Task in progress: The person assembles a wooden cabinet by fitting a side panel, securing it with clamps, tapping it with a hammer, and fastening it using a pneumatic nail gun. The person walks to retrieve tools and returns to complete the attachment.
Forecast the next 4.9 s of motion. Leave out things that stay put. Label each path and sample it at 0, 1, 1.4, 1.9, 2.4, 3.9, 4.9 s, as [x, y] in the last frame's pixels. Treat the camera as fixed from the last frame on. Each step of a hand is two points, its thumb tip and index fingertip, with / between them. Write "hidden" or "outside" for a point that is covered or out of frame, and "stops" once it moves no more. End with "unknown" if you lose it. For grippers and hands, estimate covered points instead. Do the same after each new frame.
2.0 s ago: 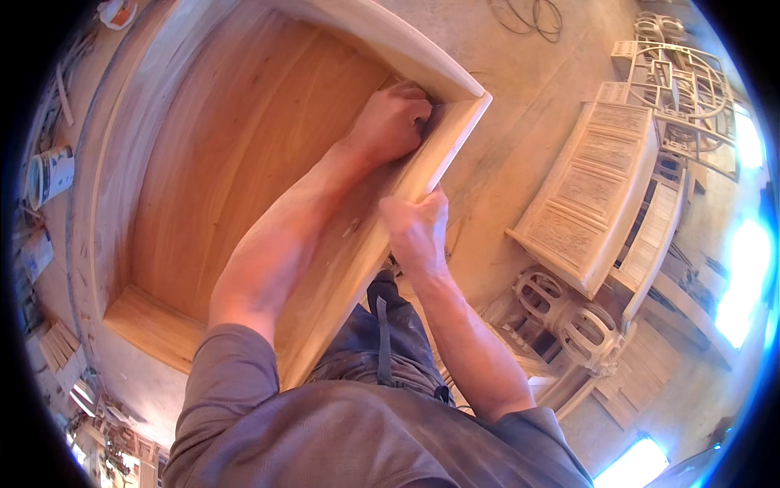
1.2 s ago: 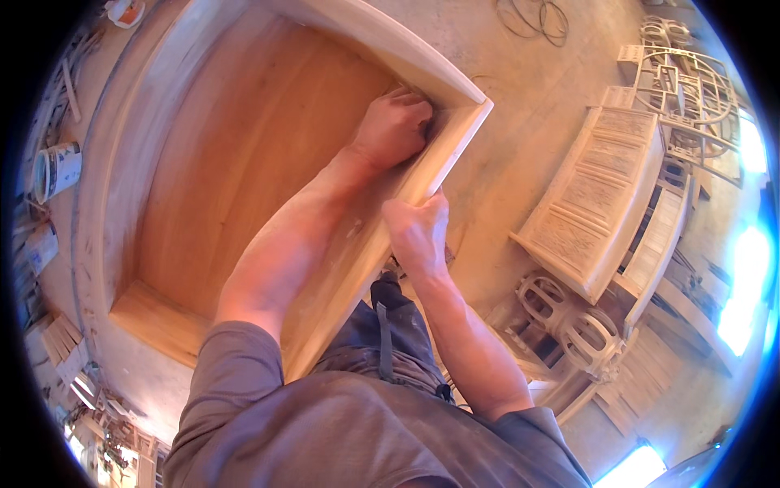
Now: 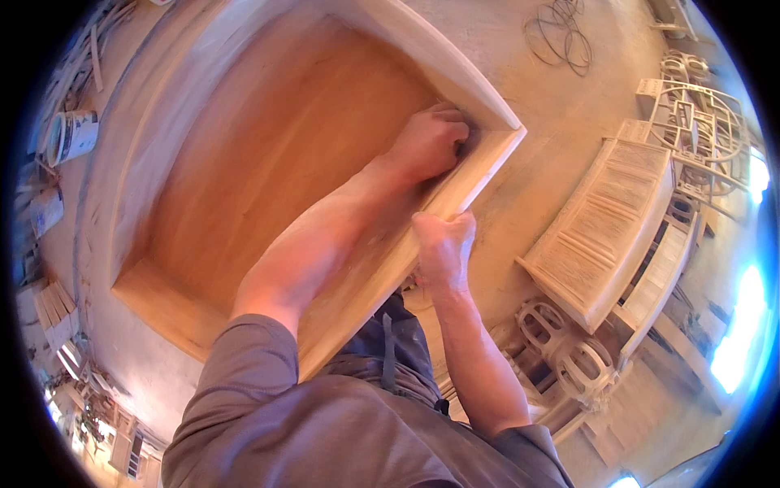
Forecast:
left hand: [453, 142]/[453, 144] [462, 146]/[461, 142] [462, 142]/[460, 139] [465, 149]/[464, 144] [458, 150]/[457, 145] [455, 129]/[461, 126] [453, 137]/[463, 133]
right hand: [422, 214]/[424, 207] [425, 216]/[432, 207] [429, 215]/[433, 213] [427, 220]/[432, 226] [426, 212]/[431, 213] [419, 213]/[430, 193] [419, 215]/[429, 192]

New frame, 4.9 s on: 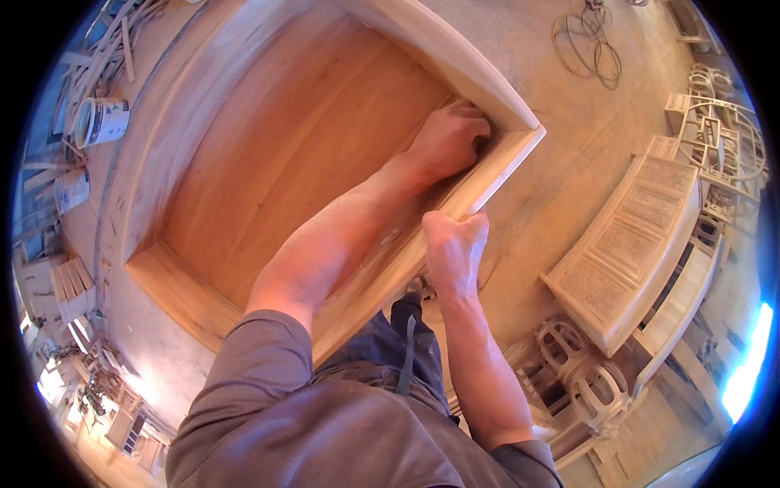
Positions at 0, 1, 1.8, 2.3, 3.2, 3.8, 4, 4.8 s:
left hand: [474, 142]/[484, 137] [472, 143]/[480, 140] [472, 140]/[478, 136] [430, 155]/[434, 153] [296, 277]/[303, 252] [325, 297]/[360, 259] [305, 312]/[338, 291] [294, 407]/[283, 393]
right hand: [433, 218]/[446, 195] [433, 216]/[445, 194] [430, 218]/[445, 195] [433, 216]/[444, 198] [438, 209]/[447, 200] [446, 206]/[449, 197] [447, 199]/[450, 190] [433, 162]/[437, 170]

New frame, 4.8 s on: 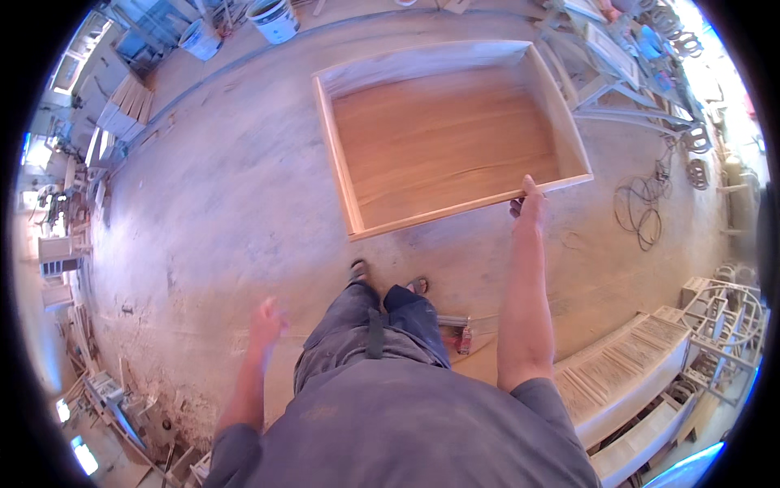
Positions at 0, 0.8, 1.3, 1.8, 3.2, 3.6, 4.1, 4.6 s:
left hand: [281, 312]/[277, 297] [244, 361]/[243, 351] [240, 377]/[238, 372] [230, 376]/[232, 377] [148, 341]/[151, 342] [102, 343]/[104, 346] [108, 338]/[111, 340] [82, 329]/[84, 330]
right hand: [528, 176]/[525, 186] [443, 345]/[440, 347] [305, 269]/[313, 257] [203, 231]/[205, 224] [113, 259]/[116, 256] [114, 263]/[116, 261] [87, 271]/[89, 268] [89, 269]/[90, 268]

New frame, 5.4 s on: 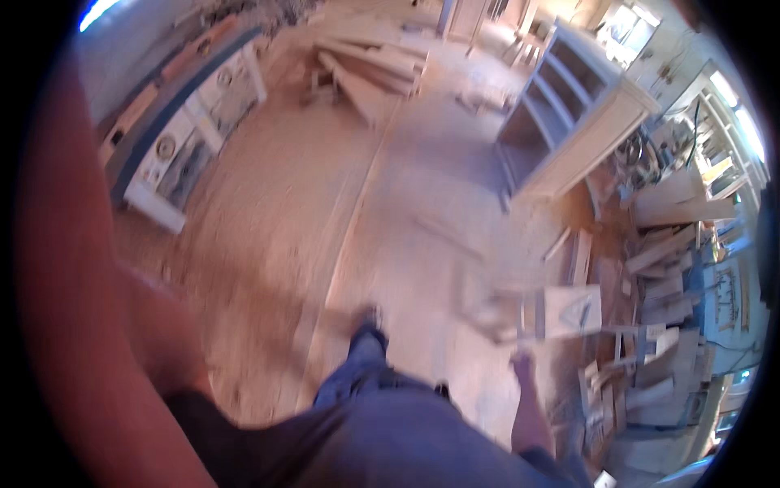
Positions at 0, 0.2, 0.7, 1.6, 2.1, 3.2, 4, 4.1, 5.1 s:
left hand: [384, 432]/[425, 383] [489, 123]/[498, 104] outside outside [465, 2]/[464, 4] [398, 19]/[398, 19] outside outside outside
right hand: [512, 354]/[514, 341] [490, 311]/[490, 305] [512, 217]/[512, 218] [499, 137]/[499, 142] [506, 59]/[506, 62] [443, 4]/[443, 6] outside outside [363, 22]/[364, 23]

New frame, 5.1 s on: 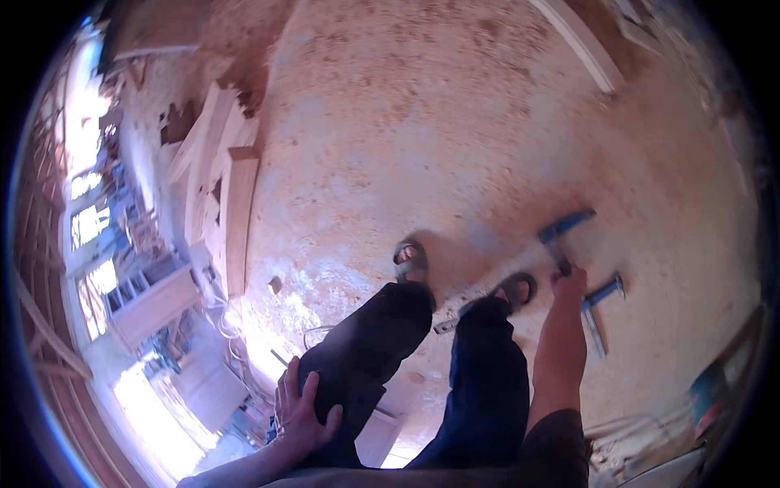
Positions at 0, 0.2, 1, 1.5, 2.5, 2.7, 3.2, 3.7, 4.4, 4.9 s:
blue metal bar clamp: [578, 290] [578, 285] [141, 407] [201, 463] [145, 389] [142, 351] [151, 330] [159, 288] [108, 282] [111, 265]
left hand: [335, 411]/[316, 375] [345, 410]/[325, 375] [155, 448]/[159, 419] [201, 443]/[202, 440] [148, 409]/[151, 400] [131, 435]/[128, 429] [121, 431]/[118, 427] [106, 380]/[104, 376] [109, 280]/[110, 279] [113, 269]/[115, 268]
right hand: [573, 263]/[568, 262] [565, 271]/[570, 272] [227, 444]/[205, 431] [210, 450]/[210, 446] [160, 394]/[161, 391] [154, 351]/[154, 352] [162, 337]/[162, 336] [167, 295]/[169, 294] [119, 281]/[120, 278] [130, 222]/[132, 220]

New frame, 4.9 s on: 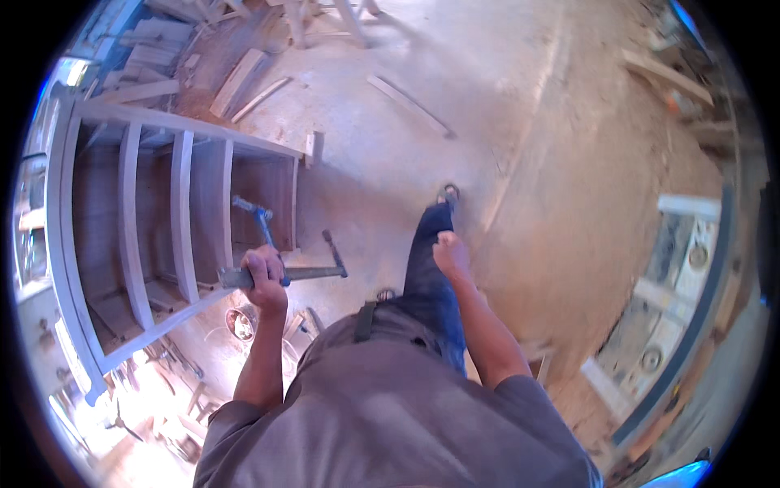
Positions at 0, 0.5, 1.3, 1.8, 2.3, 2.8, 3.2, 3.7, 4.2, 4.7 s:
blue metal bar clamp: [280, 273] [338, 183] [335, 191] [326, 119] [301, 83] outside outside outside outside outside
long narrow wooden strip: [409, 105] [409, 105] [398, 96] [401, 61] [528, 99] [548, 33] outside outside outside hidden
left hand: [253, 255]/[269, 273] [345, 184]/[346, 202] [369, 202]/[366, 194] [344, 131]/[345, 129] [319, 81]/[319, 94] outside outside outside outside unknown
right hand: [437, 245]/[439, 236] [456, 159]/[461, 155] [419, 128]/[415, 134] [425, 108]/[426, 116] [506, 92]/[507, 97] [541, 52]/[540, 58] outside/[564, 2] outside/[567, 0] outside outside

